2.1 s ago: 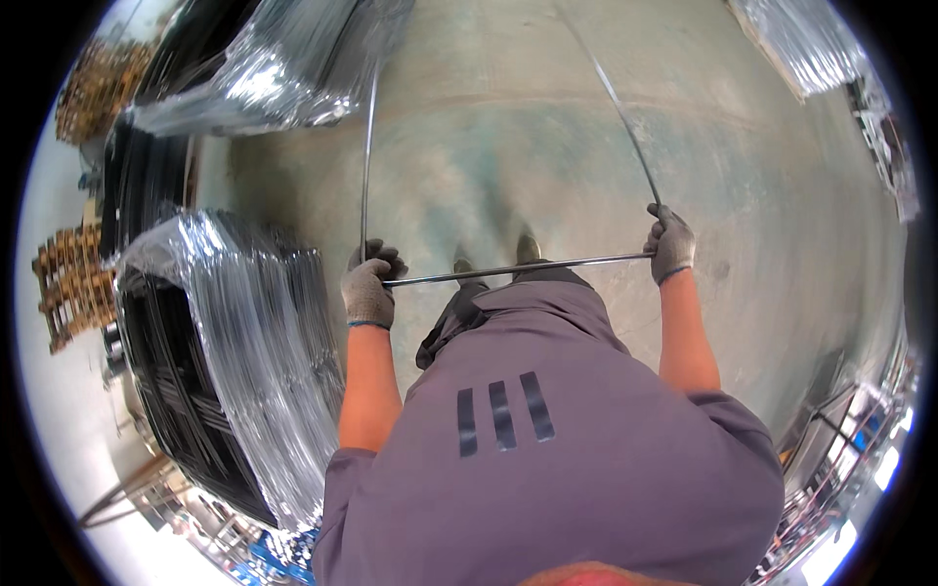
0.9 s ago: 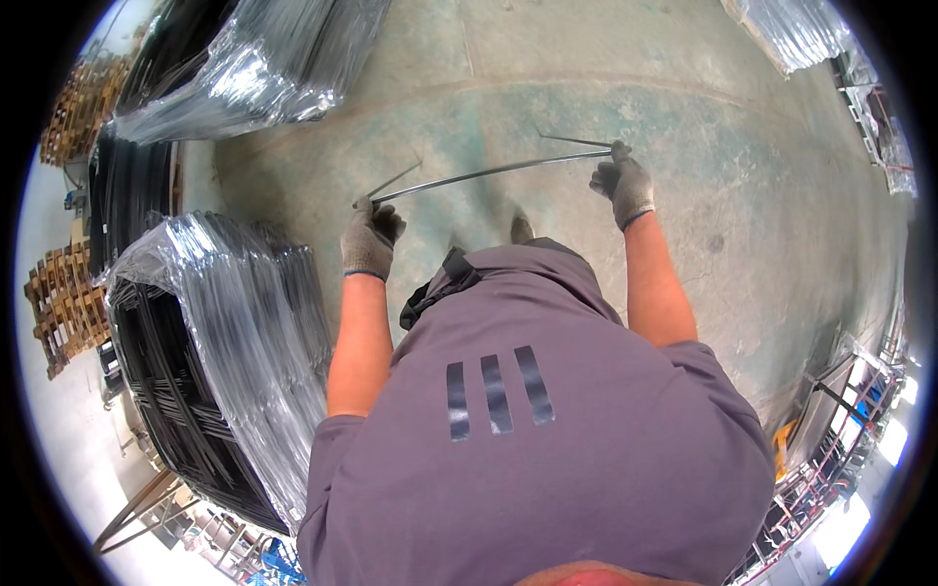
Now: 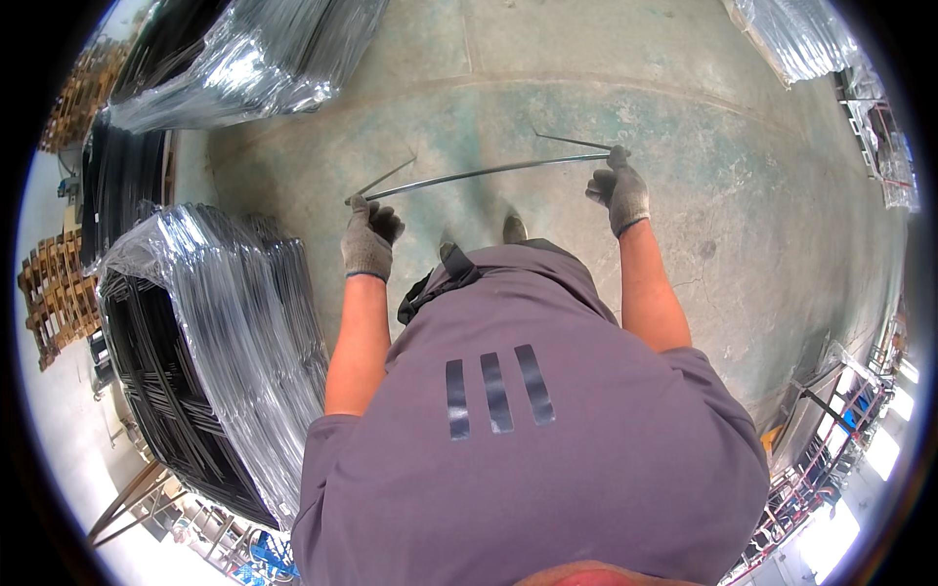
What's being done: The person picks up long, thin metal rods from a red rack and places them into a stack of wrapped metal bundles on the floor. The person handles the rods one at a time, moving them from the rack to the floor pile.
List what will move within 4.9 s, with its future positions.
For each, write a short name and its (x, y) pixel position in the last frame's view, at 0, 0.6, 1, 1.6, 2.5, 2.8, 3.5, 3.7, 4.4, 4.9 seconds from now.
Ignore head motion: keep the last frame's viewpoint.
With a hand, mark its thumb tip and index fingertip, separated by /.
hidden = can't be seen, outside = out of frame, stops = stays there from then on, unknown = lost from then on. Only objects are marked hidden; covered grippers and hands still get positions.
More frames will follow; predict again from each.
U-shaped black metal rod: (484, 171) (484, 168) (484, 169) (484, 167) (484, 166) (488, 171) (566, 66) (518, 96) (512, 182) (466, 174)
left hand: (354, 198)/(375, 208) (354, 196)/(377, 205) (355, 197)/(378, 206) (354, 195)/(378, 205) (355, 193)/(377, 202) (355, 195)/(379, 204) (389, 198)/(401, 202) (412, 207)/(418, 211) (411, 242)/(404, 236) (350, 216)/(333, 215)
right hand: (618, 147)/(604, 163) (618, 145)/(605, 161) (619, 144)/(604, 161) (619, 144)/(605, 157) (619, 142)/(605, 158) (608, 148)/(641, 147) (563, 73)/(554, 81) (508, 100)/(501, 106) (499, 175)/(487, 180) (573, 139)/(562, 151)

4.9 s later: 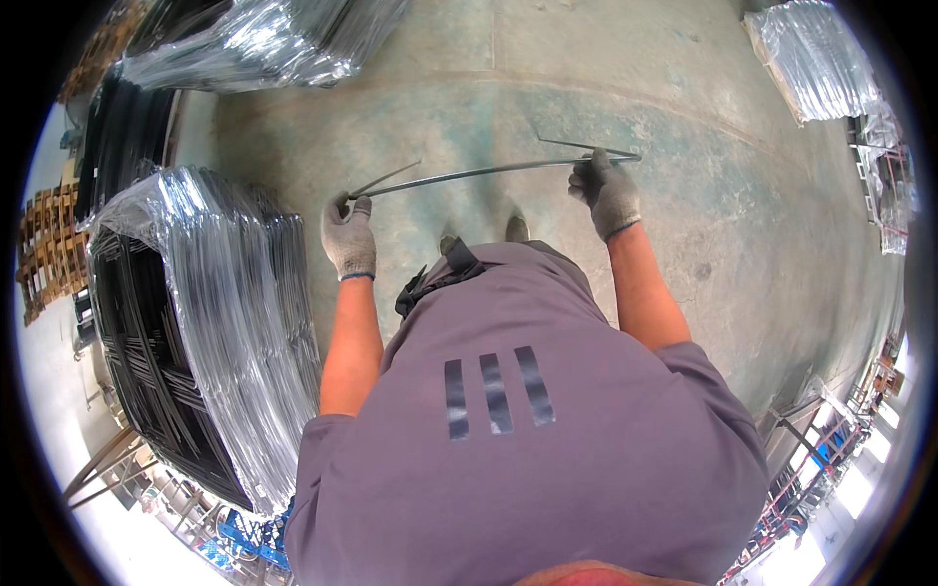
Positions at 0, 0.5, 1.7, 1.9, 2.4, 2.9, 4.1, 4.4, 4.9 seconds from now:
U-shaped black metal rod: (491, 170) (496, 175) (497, 196) (506, 227) (495, 205) (292, 240) (122, 255) (104, 270) (95, 275)
left hand: (366, 197)/(347, 194) (358, 197)/(358, 200) (370, 210)/(373, 213) (392, 231)/(391, 226) (357, 211)/(340, 193) (211, 332)/(216, 323) (174, 360)/(172, 356) (156, 356)/(158, 353) (170, 308)/(173, 306)
right hand: (600, 150)/(587, 160) (600, 155)/(584, 172) (616, 168)/(606, 174) (630, 188)/(624, 192) (641, 157)/(642, 136) (313, 42)/(294, 33) (114, 260)/(121, 247) (111, 276)/(110, 259) (137, 253)/(137, 252)

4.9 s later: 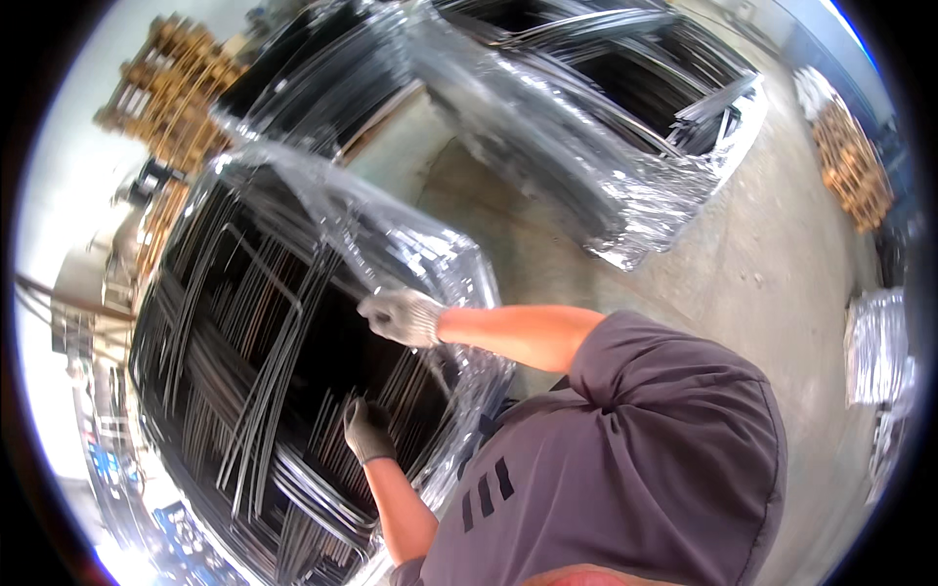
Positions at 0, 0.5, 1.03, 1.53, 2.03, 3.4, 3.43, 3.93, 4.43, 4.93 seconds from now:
U-shaped black metal rod: hidden hidden hidden hidden hidden (727, 51) (726, 52) (734, 47) (767, 53) (815, 113)
left hand: (357, 402)/(363, 404) (565, 242)/(563, 241) (721, 159)/(719, 160) (764, 139)/(763, 139) (785, 150)/(782, 151) (751, 92)/(750, 92) (751, 92)/(750, 93) (759, 84)/(756, 81) (790, 92)/(786, 89) (842, 164)/(840, 165)
right hand: (378, 322)/(370, 314) (650, 238)/(644, 232) (762, 236)/(759, 236) (791, 271)/(789, 274) (805, 157)/(802, 159) (728, 56)/(723, 52) (728, 56)/(723, 53) (737, 51)/(735, 54) (768, 61)/(768, 59) (778, 64)/(778, 68)

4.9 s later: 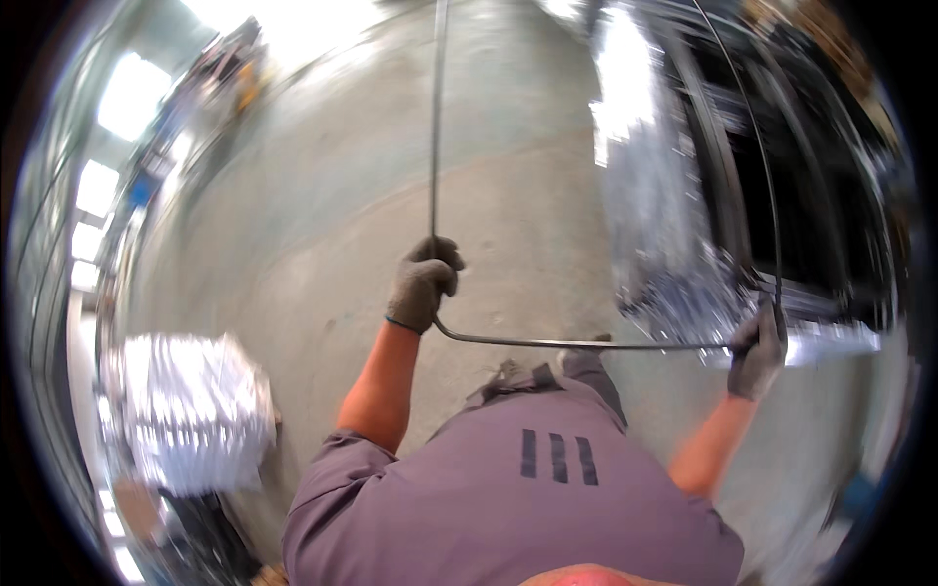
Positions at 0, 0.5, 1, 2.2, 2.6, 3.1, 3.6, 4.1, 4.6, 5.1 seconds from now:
U-shaped black metal rod: (601, 346) (499, 377) (493, 381) (470, 368) (464, 359) (452, 336) stops
left hand: (447, 273)/(456, 253) (383, 407)/(387, 400) (405, 422)/(410, 420) (384, 404)/(391, 406) (367, 398)/(382, 399) (356, 381)/(377, 384) stops
right hand: (770, 306)/(760, 304) (600, 278)/(601, 287) (574, 293)/(576, 303) (569, 303)/(567, 309) (560, 297)/(562, 307) (546, 272)/(549, 288) stops

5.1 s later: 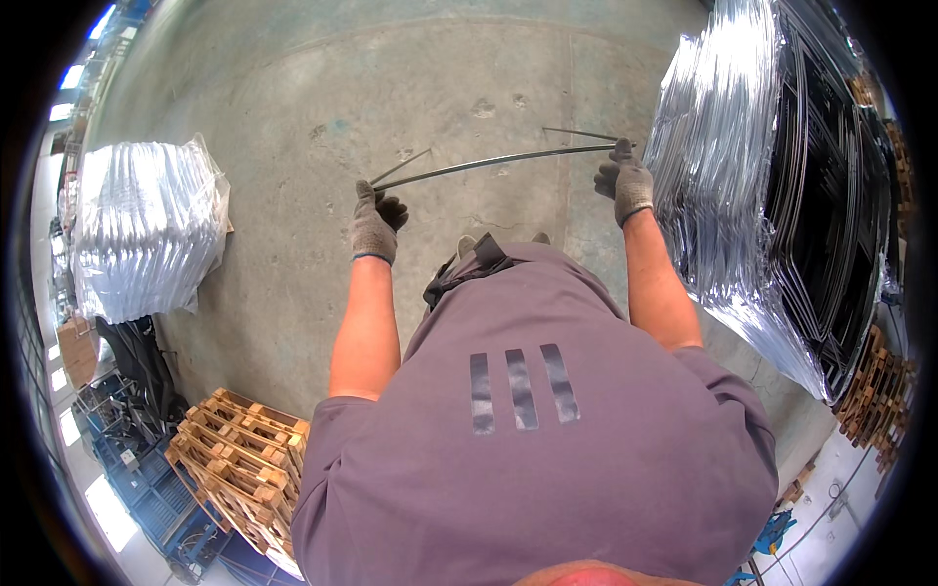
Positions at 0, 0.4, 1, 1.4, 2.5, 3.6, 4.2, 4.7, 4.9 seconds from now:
U-shaped black metal rod: (495, 160) (495, 168) (505, 195) (524, 203) (775, 278) hidden hidden hidden hidden
left hand: (360, 183)/(383, 194) (366, 187)/(387, 195) (394, 212)/(400, 211) (393, 211)/(392, 194) (740, 199)/(747, 187) (656, 160)/(649, 162) (453, 119)/(447, 120) (423, 107)/(420, 118) (405, 73)/(399, 82)
right hand: (621, 139)/(609, 155) (623, 148)/(615, 151) (621, 169)/(618, 173) (657, 181)/(657, 157) (817, 310)/(817, 310) (837, 236)/(832, 238) (644, 107)/(648, 103) (575, 42)/(581, 44) outside

